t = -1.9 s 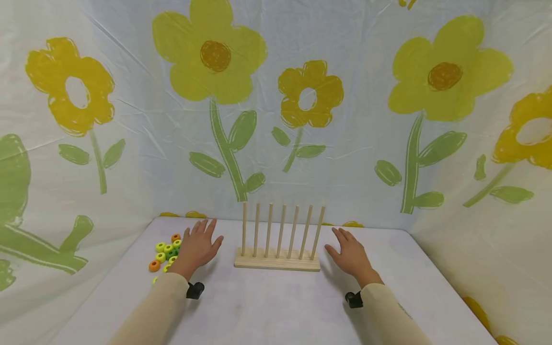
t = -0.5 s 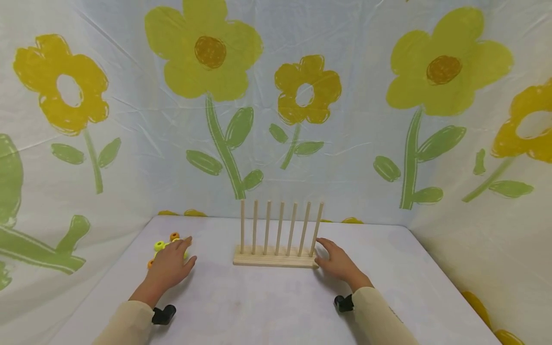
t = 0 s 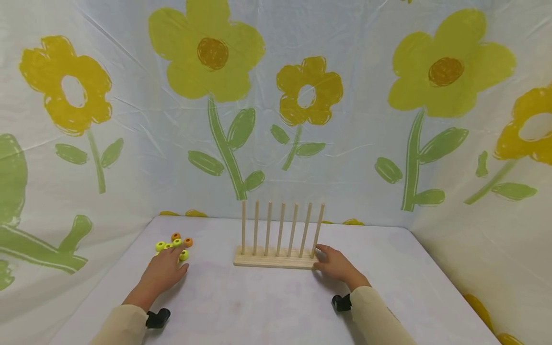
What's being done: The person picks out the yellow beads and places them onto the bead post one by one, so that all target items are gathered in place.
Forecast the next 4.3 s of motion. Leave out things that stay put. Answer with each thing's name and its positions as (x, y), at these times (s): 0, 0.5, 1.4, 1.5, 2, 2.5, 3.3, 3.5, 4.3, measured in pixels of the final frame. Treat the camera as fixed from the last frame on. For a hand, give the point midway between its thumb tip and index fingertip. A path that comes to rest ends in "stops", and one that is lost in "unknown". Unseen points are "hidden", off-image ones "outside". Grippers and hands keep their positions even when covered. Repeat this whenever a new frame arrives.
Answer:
yellow bead: (175, 260) (175, 260) (175, 260) (176, 259) (176, 258) (179, 257) (197, 245) (199, 242) (212, 228)
left hand: (184, 259) (181, 263) (174, 264) (173, 265) (173, 263) (178, 261) (198, 247) (201, 244) (214, 229)

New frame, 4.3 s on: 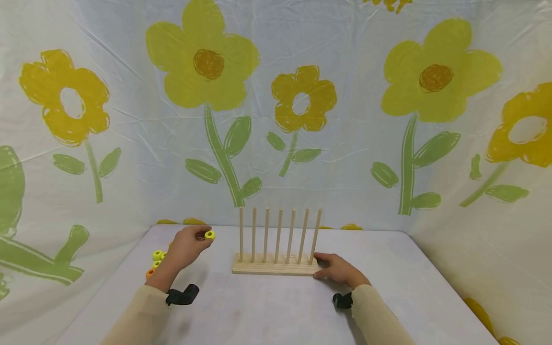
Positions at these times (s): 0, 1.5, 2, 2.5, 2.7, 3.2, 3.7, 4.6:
yellow bead: (210, 235) (255, 211) (273, 208) (288, 209) (292, 208) (303, 206) (313, 205) (321, 206)
left hand: (212, 236) (258, 212) (276, 209) (291, 210) (295, 209) (306, 206) (316, 204) (325, 206)

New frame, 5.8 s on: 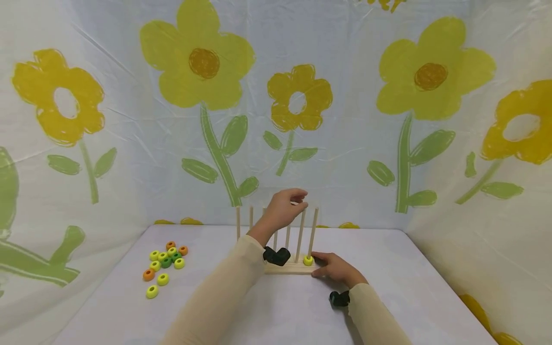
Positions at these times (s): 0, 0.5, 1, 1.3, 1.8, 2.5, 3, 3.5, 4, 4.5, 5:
yellow bead: (152, 291) (152, 291) (152, 291) (152, 291) (152, 291) (152, 291) (152, 291) (152, 291) (152, 290) (163, 283) (187, 270)
left hand: (309, 199) (282, 198) (250, 210) (235, 218) (203, 231) (174, 256) (161, 275) (157, 287) (155, 295) (167, 284) (190, 272)

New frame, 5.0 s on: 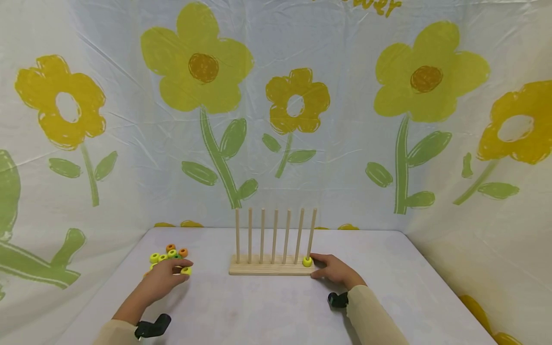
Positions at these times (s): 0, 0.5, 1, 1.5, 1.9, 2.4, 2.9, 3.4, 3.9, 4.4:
yellow bead: (186, 271) (208, 262) (225, 253) (242, 248) (256, 244) (271, 234) (287, 224) (299, 213) (306, 205) (312, 203)
left hand: (190, 273) (212, 265) (229, 254) (245, 249) (259, 244) (275, 236) (289, 224) (303, 213) (310, 205) (314, 203)

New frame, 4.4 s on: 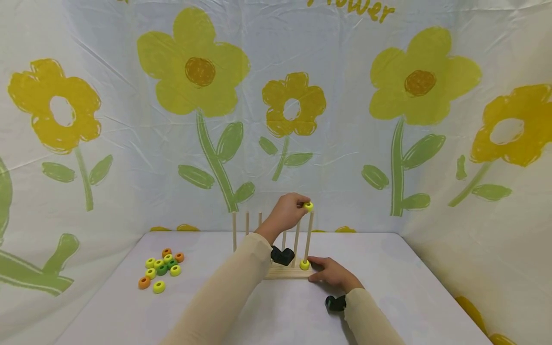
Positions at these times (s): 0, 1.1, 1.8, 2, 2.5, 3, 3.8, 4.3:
yellow bead: (309, 206) (313, 210) (305, 260) stops
left hand: (311, 205) (316, 210) (311, 208) (304, 206) (285, 207) (258, 213) (219, 230) (204, 239)

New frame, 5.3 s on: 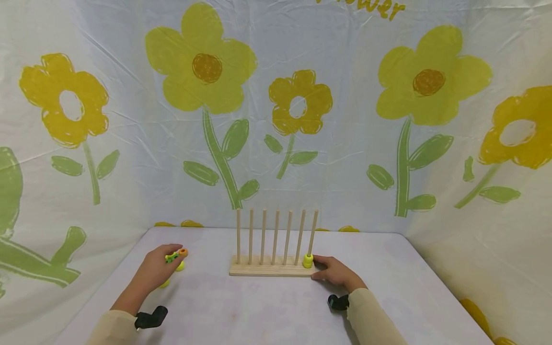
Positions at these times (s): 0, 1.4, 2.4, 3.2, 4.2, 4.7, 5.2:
yellow bead: (165, 284) (165, 284) (166, 279) (181, 268) (211, 255) (228, 252) (240, 249)
left hand: (183, 254) (170, 273) (168, 282) (185, 269) (213, 258) (230, 254) (243, 249)

